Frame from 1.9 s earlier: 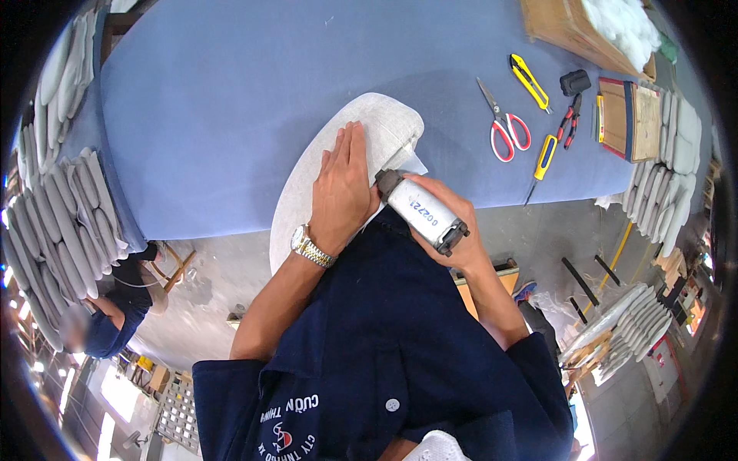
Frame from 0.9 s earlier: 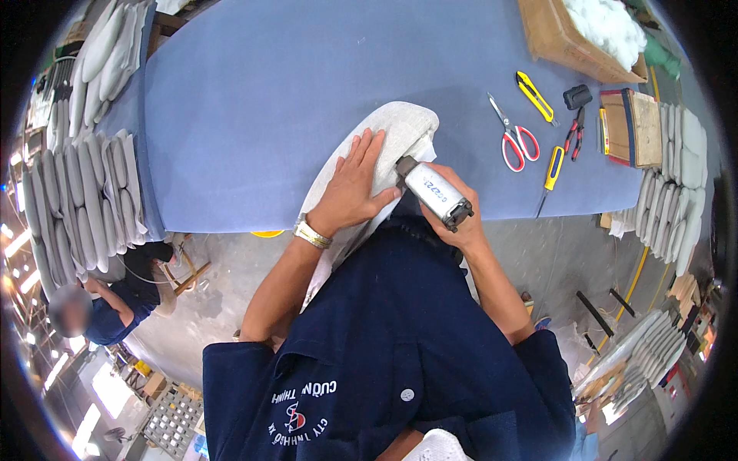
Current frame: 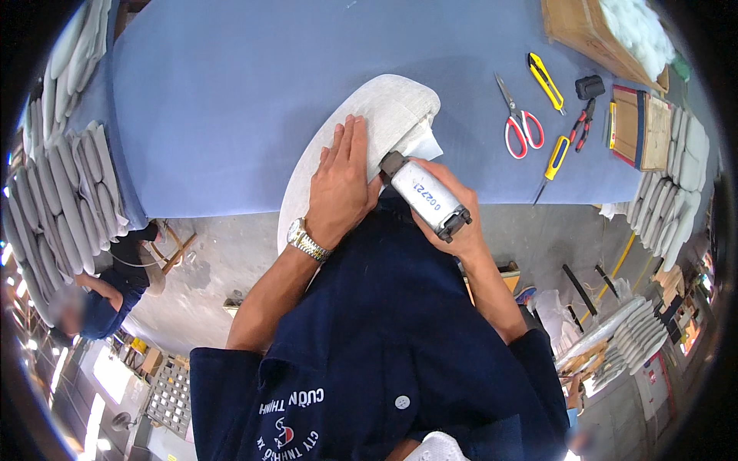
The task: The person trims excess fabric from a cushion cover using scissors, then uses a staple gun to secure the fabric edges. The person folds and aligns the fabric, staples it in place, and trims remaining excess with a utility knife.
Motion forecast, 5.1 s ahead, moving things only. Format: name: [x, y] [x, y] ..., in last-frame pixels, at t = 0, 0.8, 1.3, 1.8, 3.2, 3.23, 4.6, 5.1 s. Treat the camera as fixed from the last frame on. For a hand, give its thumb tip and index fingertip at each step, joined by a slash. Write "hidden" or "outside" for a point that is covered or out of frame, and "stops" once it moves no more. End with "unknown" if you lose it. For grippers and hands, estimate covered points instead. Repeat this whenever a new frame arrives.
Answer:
light gray fabric-covered cushion: [352, 161] [348, 161] [393, 156] [388, 140] [399, 145] [401, 145] [393, 161] [393, 162]
silver pneumatic staple gun: [424, 195] [414, 199] [443, 141] [453, 150] [468, 182] [468, 184] [462, 185] [460, 181]
left hand: [375, 177]/[359, 118] [361, 175]/[358, 116] [408, 134]/[416, 84] [396, 99]/[403, 82] [417, 159]/[402, 103] [417, 159]/[402, 103] [412, 157]/[415, 93] [415, 169]/[405, 111]
right hand: [413, 206]/[413, 160] [399, 218]/[398, 168] [438, 163]/[445, 128] [440, 168]/[450, 132] [453, 193]/[461, 154] [453, 194]/[461, 155] [446, 198]/[452, 159] [445, 192]/[453, 156]

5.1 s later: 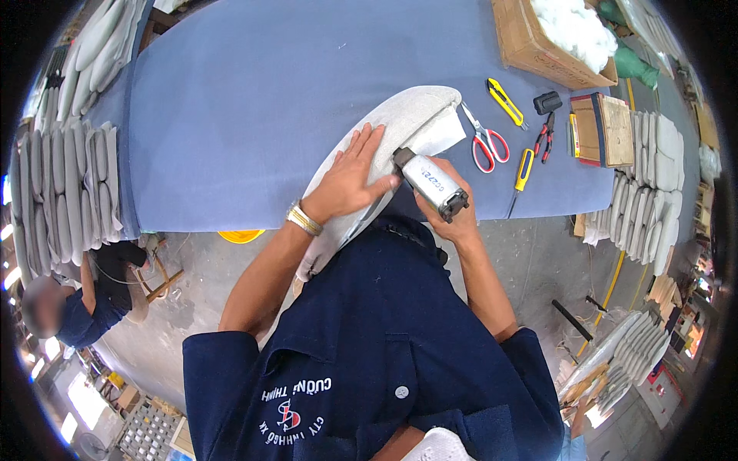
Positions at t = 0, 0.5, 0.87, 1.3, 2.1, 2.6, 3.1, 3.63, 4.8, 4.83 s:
light gray fabric-covered cushion: [371, 171] [376, 158] [375, 155] [376, 156] [377, 154] [364, 171] [373, 165] [376, 155] [372, 162] [371, 160]
silver pneumatic staple gun: [430, 182] [426, 190] [426, 188] [426, 200] [420, 202] [422, 190] [421, 199] [411, 208] [405, 218] [404, 218]
left hand: [390, 174]/[381, 128] [379, 178]/[362, 130] [377, 181]/[366, 130] [374, 185]/[367, 133] [376, 186]/[367, 133] [367, 142]/[370, 116] [381, 184]/[367, 143] [362, 196]/[346, 145] [362, 197]/[353, 150] [361, 197]/[351, 150]
right hand: [418, 193]/[422, 159] [414, 204]/[417, 164] [415, 203]/[414, 162] [413, 210]/[414, 174] [408, 217]/[406, 177] [409, 203]/[412, 176] [409, 210]/[411, 177] [401, 217]/[402, 178] [393, 230]/[396, 193] [392, 230]/[396, 192]

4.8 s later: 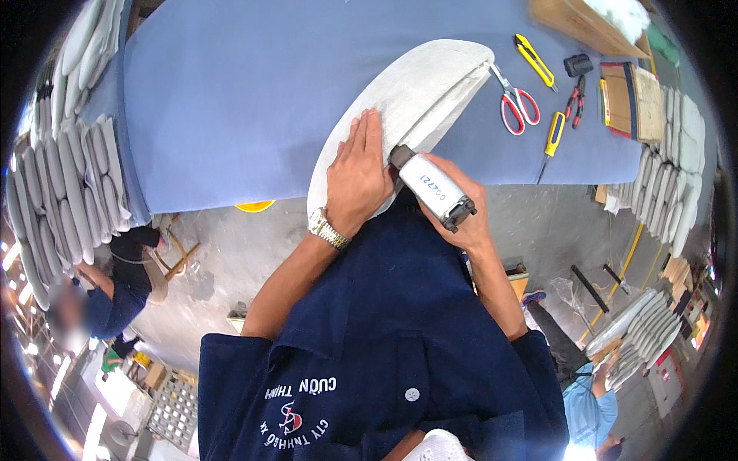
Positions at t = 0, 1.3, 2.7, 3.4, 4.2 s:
light gray fabric-covered cushion: [393, 121] [312, 88] [325, 114] [331, 122] [340, 120]
silver pneumatic staple gun: [432, 187] [443, 160] [420, 126] [420, 126] [419, 117]
left hand: [383, 161]/[371, 110] [303, 87]/[293, 60] [334, 106]/[333, 70] [301, 100]/[325, 83] [310, 140]/[301, 99]
right hand: [419, 199]/[423, 158] [431, 173]/[447, 145] [338, 105]/[344, 111] [310, 108]/[325, 122] [420, 107]/[434, 102]

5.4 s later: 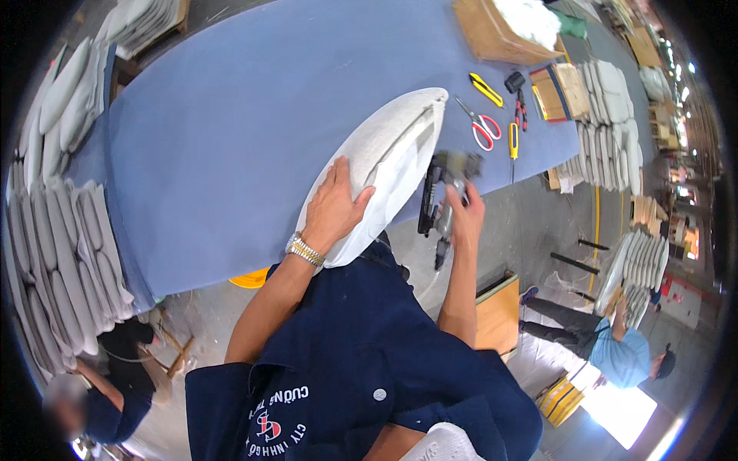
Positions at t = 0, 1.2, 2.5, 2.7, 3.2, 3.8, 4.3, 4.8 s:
light gray fabric-covered cushion: [375, 171] [374, 167] [357, 170] [372, 167] [377, 170] [372, 173] stops
silver pneumatic staple gun: [447, 196] [413, 210] [369, 202] [372, 211] [393, 231] [398, 228] [401, 234] [394, 244]
left hand: [371, 190]/[340, 157] [366, 205]/[349, 158] [332, 168]/[336, 150] [341, 208]/[335, 163] [354, 219]/[334, 170] [358, 217]/[338, 170] [363, 223]/[346, 172] [358, 231]/[351, 169]
right hand: [442, 188]/[451, 179] [400, 223]/[402, 206] [369, 224]/[375, 203] [373, 233]/[378, 199] [389, 247]/[389, 215] [389, 240]/[389, 218] [392, 245]/[390, 224] [387, 257]/[387, 231]

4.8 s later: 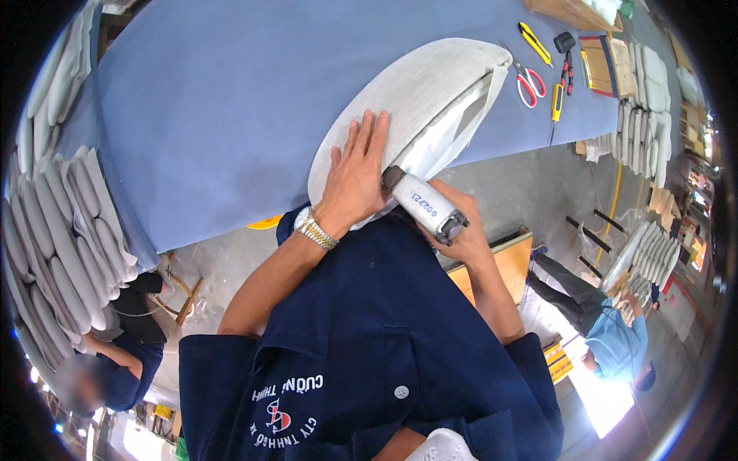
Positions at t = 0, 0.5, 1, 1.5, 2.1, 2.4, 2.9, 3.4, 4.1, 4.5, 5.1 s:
light gray fabric-covered cushion: [406, 124] [409, 110] [377, 78] [404, 114] [403, 118] [404, 116] [405, 116] [405, 113] [391, 89] [379, 92] [384, 90]
silver pneumatic staple gun: [424, 204] [394, 172] [422, 164] [455, 177] [433, 181] [425, 194] [420, 204] [420, 205] [362, 187] [391, 168] [399, 181]
left hand: [383, 184]/[379, 114] [367, 164]/[360, 98] [391, 67]/[371, 44] [423, 101]/[398, 58] [385, 172]/[367, 109] [380, 182]/[364, 116] [375, 183]/[356, 123] [371, 182]/[355, 122] [342, 171]/[318, 122] [348, 168]/[322, 116] [358, 171]/[323, 122]
right hand: [416, 219]/[417, 190] [388, 193]/[399, 163] [403, 182]/[419, 155] [433, 192]/[449, 172] [414, 194]/[426, 174] [410, 206]/[419, 182] [415, 219]/[415, 183] [411, 224]/[410, 188] [371, 202]/[369, 173] [391, 188]/[385, 151] [387, 194]/[388, 173]

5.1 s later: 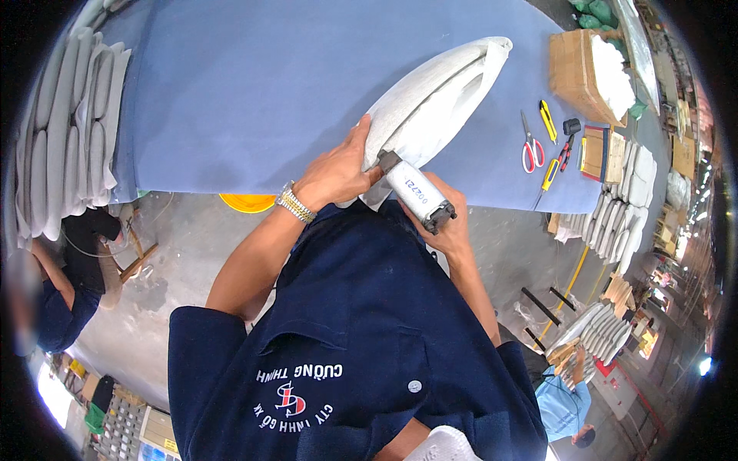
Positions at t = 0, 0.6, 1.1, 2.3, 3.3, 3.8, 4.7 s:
silver pneumatic staple gun: [416, 191] [400, 199] [398, 189] [412, 199] [416, 210] [412, 216] [410, 218]
left hand: [379, 172]/[361, 120] [364, 188]/[360, 128] [368, 185]/[362, 123] [365, 182]/[356, 124] [370, 195]/[362, 132] [372, 201]/[366, 139] [365, 201]/[362, 138]
right hand: [401, 200]/[409, 181] [401, 221]/[403, 186] [398, 208]/[401, 178] [397, 211]/[404, 188] [404, 221]/[407, 195] [404, 230]/[406, 200] [403, 233]/[401, 201]

